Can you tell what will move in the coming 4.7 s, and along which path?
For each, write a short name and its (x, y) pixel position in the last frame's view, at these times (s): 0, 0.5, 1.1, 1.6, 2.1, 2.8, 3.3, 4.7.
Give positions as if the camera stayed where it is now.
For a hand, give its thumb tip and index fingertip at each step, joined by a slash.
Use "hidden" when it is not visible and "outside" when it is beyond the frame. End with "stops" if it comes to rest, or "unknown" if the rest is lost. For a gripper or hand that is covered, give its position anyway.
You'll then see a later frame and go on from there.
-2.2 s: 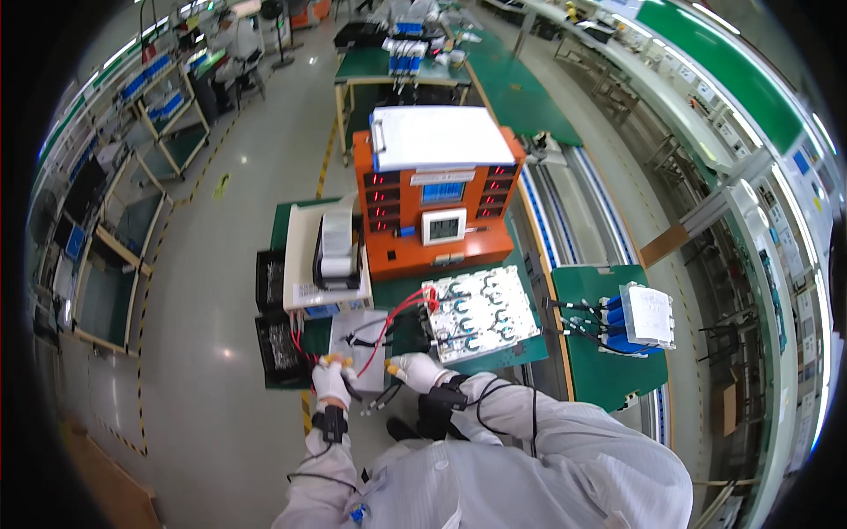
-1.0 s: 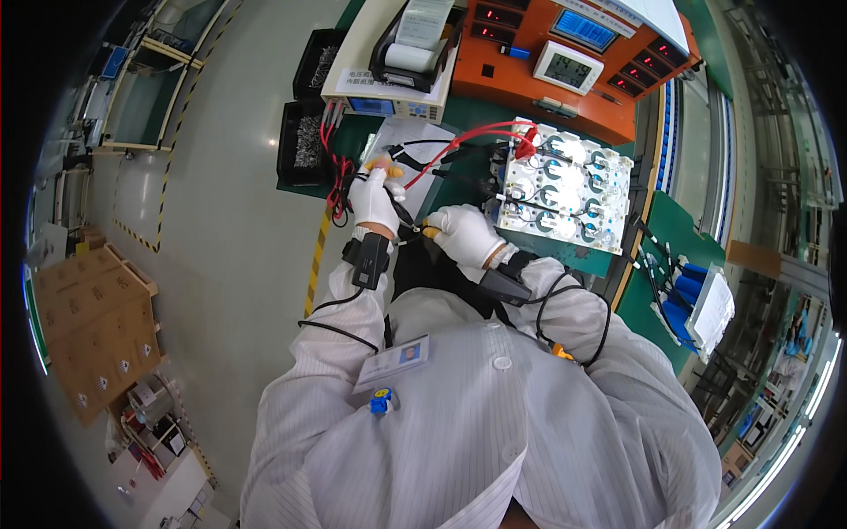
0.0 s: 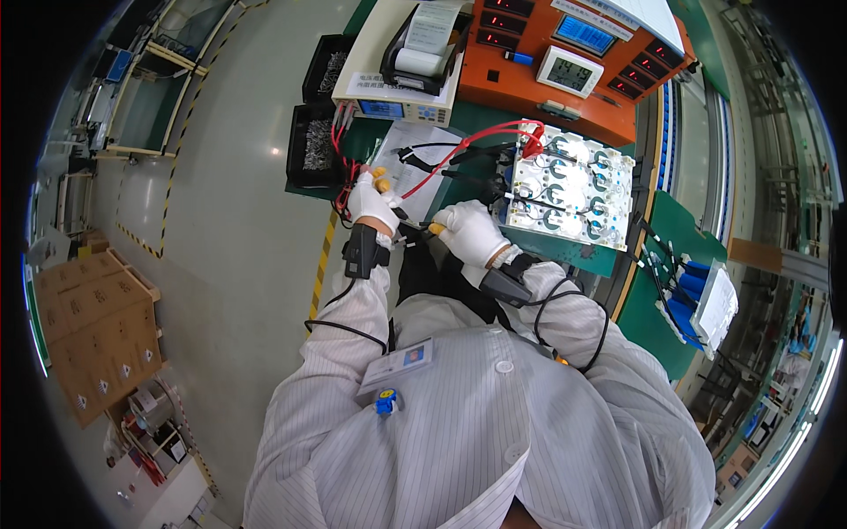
red test lead with clip: (532, 142) (532, 142) (532, 142) (532, 142) (532, 142) (532, 142) (548, 116) (536, 120)
black test lead with probe: (396, 208) (393, 215) (409, 218) (403, 216) (413, 211) (388, 172) (400, 211) (412, 203)
left hand: (361, 167)/(374, 174) (403, 207)/(406, 205) (427, 212)/(426, 215) (408, 207)/(417, 207) (410, 207)/(414, 201) (403, 179)/(396, 176) (419, 221)/(413, 218) (429, 199)/(429, 204)
right hand: (440, 231)/(440, 224) (446, 215)/(446, 210) (449, 221)/(443, 219) (445, 218)/(444, 212) (449, 215)/(452, 206) (524, 159)/(550, 122) (527, 124)/(537, 105) (435, 208)/(433, 199)

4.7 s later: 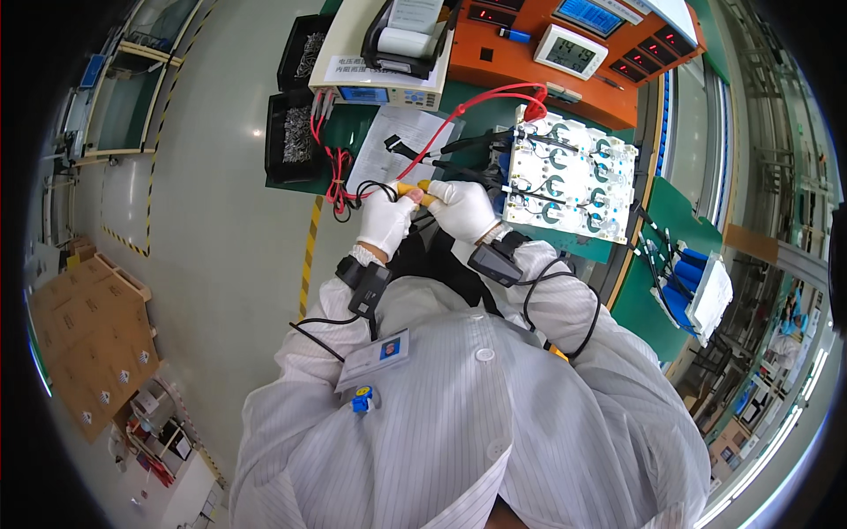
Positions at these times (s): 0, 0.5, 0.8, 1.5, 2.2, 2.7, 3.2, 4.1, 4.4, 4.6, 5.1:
black test lead with probe: (401, 196) (378, 197) (392, 189) (394, 188) (349, 166) (387, 189) (387, 185) (414, 197) (411, 195) (411, 195) (397, 204)
left hand: (420, 191)/(419, 196) (369, 149)/(373, 151) (379, 139)/(384, 139) (364, 149)/(376, 152) (321, 147)/(333, 145) (401, 188)/(402, 183) (402, 180)/(401, 180) (424, 192)/(424, 186) (422, 192)/(423, 182) (422, 191)/(423, 181) (411, 207)/(409, 197)
right hand: (426, 200)/(424, 190) (423, 203)/(430, 193) (428, 211)/(428, 205) (429, 213)/(430, 208) (439, 208)/(438, 203) (433, 197)/(434, 193) (441, 198)/(440, 191) (444, 204)/(444, 198) (441, 200)/(446, 192) (438, 199)/(444, 191) (433, 201)/(432, 186)

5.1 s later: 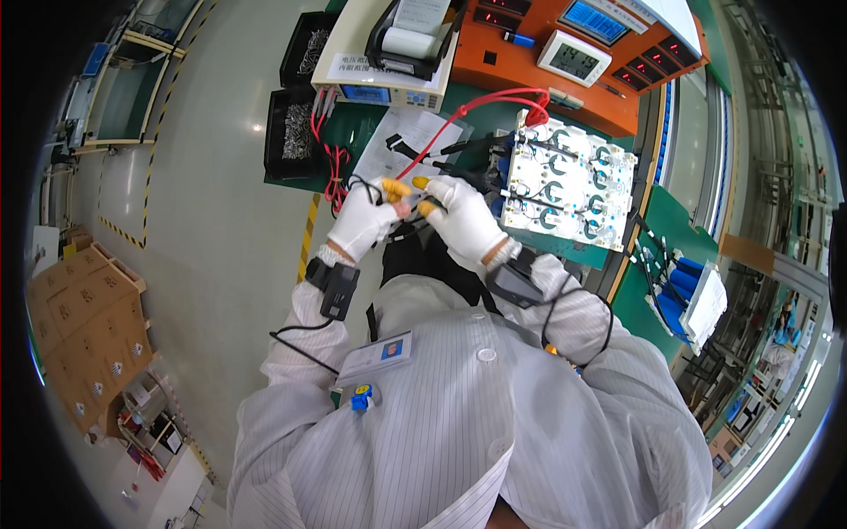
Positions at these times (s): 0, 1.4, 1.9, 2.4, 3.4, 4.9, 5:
paper form in clear sleeve: (404, 155) (404, 155) (404, 155) (404, 155) (404, 155) (367, 165) (360, 165)
red test lead with clip: (536, 112) (308, 288) (326, 197) stops
black test lead with probe: (394, 205) (301, 281) (342, 223) hidden hidden hidden hidden
small blue stamp: (521, 41) (512, 47) (427, 196) (405, 176) (399, 173) (514, 44) (514, 44)
ballpoint pen: (615, 93) (615, 93) (615, 93) hidden hidden (595, 89) (610, 88)
left hand: (408, 208)/(407, 198) (322, 293)/(322, 290) (341, 252)/(333, 245) (379, 219)/(378, 196) (374, 216)/(383, 205) (338, 189)/(336, 172) (325, 191)/(324, 177)
right hand: (430, 203)/(430, 188) (516, 55)/(520, 51) (438, 202)/(432, 182) (404, 185)/(413, 167) (405, 185)/(414, 174) (594, 94)/(597, 90) (618, 98)/(618, 91)

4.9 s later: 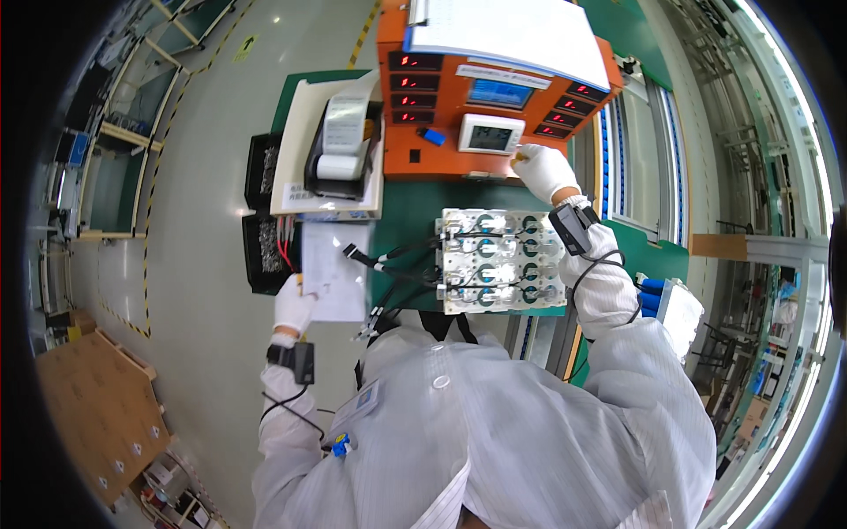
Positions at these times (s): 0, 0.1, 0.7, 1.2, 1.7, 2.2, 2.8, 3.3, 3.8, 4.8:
paper form in clear sleeve: (335, 271) (329, 272) (331, 279) (333, 278) (334, 283) (327, 289) (274, 287) (534, 250) (635, 269) (501, 258)
ballpoint pen: (519, 156) (536, 148) (554, 175) (581, 7) (556, 2) (589, 48) (537, 150) (548, 145) stops
left hand: (316, 291)/(312, 277) (306, 295)/(304, 282) (308, 300)/(302, 297) (309, 302)/(303, 301) (310, 309)/(305, 307) (305, 317)/(301, 314) (254, 330)/(247, 318) (435, 333)/(438, 315) (390, 303)/(401, 274) (418, 227)/(425, 232)
right hand: (518, 162)/(523, 154) (545, 155)/(545, 146) (587, 187)/(589, 184) (545, 13)/(538, 17) (526, 7)/(522, 14) (545, 49)/(542, 47) (555, 154)/(556, 142) (575, 292)/(575, 283) (657, 299)/(662, 277) (558, 242)/(551, 251)

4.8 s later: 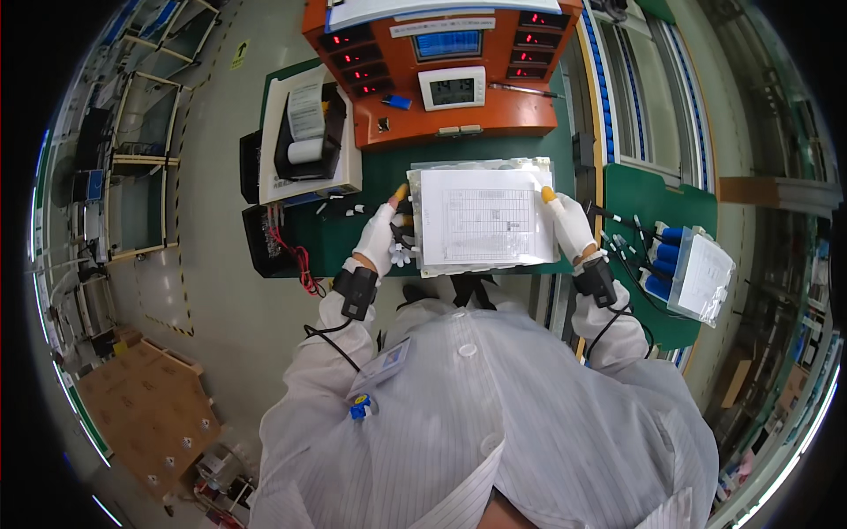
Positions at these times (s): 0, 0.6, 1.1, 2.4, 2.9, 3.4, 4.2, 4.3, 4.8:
battery pack with blue cells, white frame and black wires: (482, 217) (407, 312) (258, 394) (245, 494) (277, 521) (324, 525) (375, 515) stops
paper form in clear sleeve: (482, 217) (416, 298) (261, 377) (246, 486) (279, 514) (323, 519) (379, 512) stops
left hand: (392, 195)/(405, 200) (338, 301)/(355, 307) (244, 417)/(257, 411) (263, 505)/(270, 498) (301, 526)/(302, 517) (336, 513)/(331, 511) (369, 510)/(367, 511) stops
right hand: (545, 193)/(543, 205) (487, 258)/(484, 266) (249, 332)/(259, 322) (224, 474)/(228, 471) (262, 512)/(261, 506) (321, 528)/(320, 523) (392, 516)/(392, 513) (390, 517)/(391, 515) (370, 502)/(374, 502)

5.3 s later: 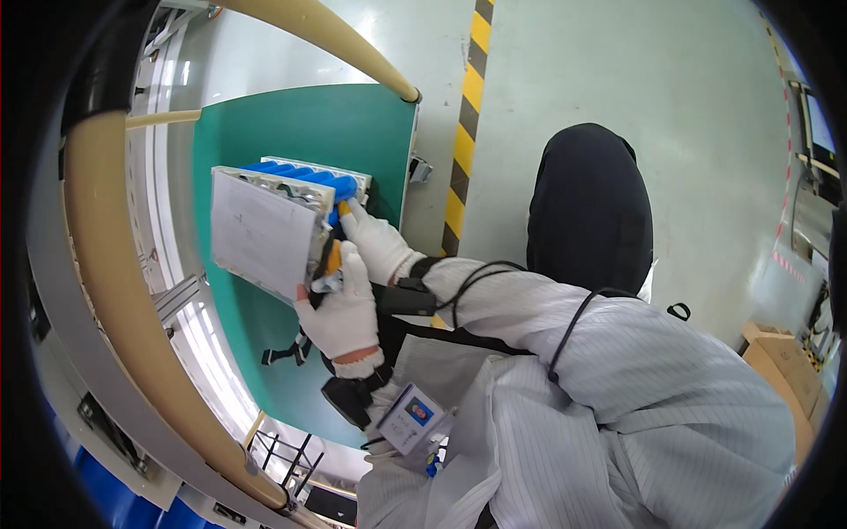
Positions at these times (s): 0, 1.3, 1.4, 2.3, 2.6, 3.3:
battery pack with blue cells, white frame and black wires: (288, 227) (311, 206) (307, 199) (304, 200) (302, 200) (253, 194)
paper form in clear sleeve: (262, 234) hidden hidden hidden hidden (210, 211)
left hand: (301, 282)/(317, 260) (341, 118)/(334, 113) (329, 132)/(332, 121) (355, 167)/(341, 162) (280, 209)/(281, 203) (244, 224)/(232, 229)
right hand: (350, 242)/(349, 219) (427, 190)/(420, 175) (424, 193)/(418, 178) (440, 221)/(429, 200) (424, 217)/(419, 200) (383, 183)/(377, 158)

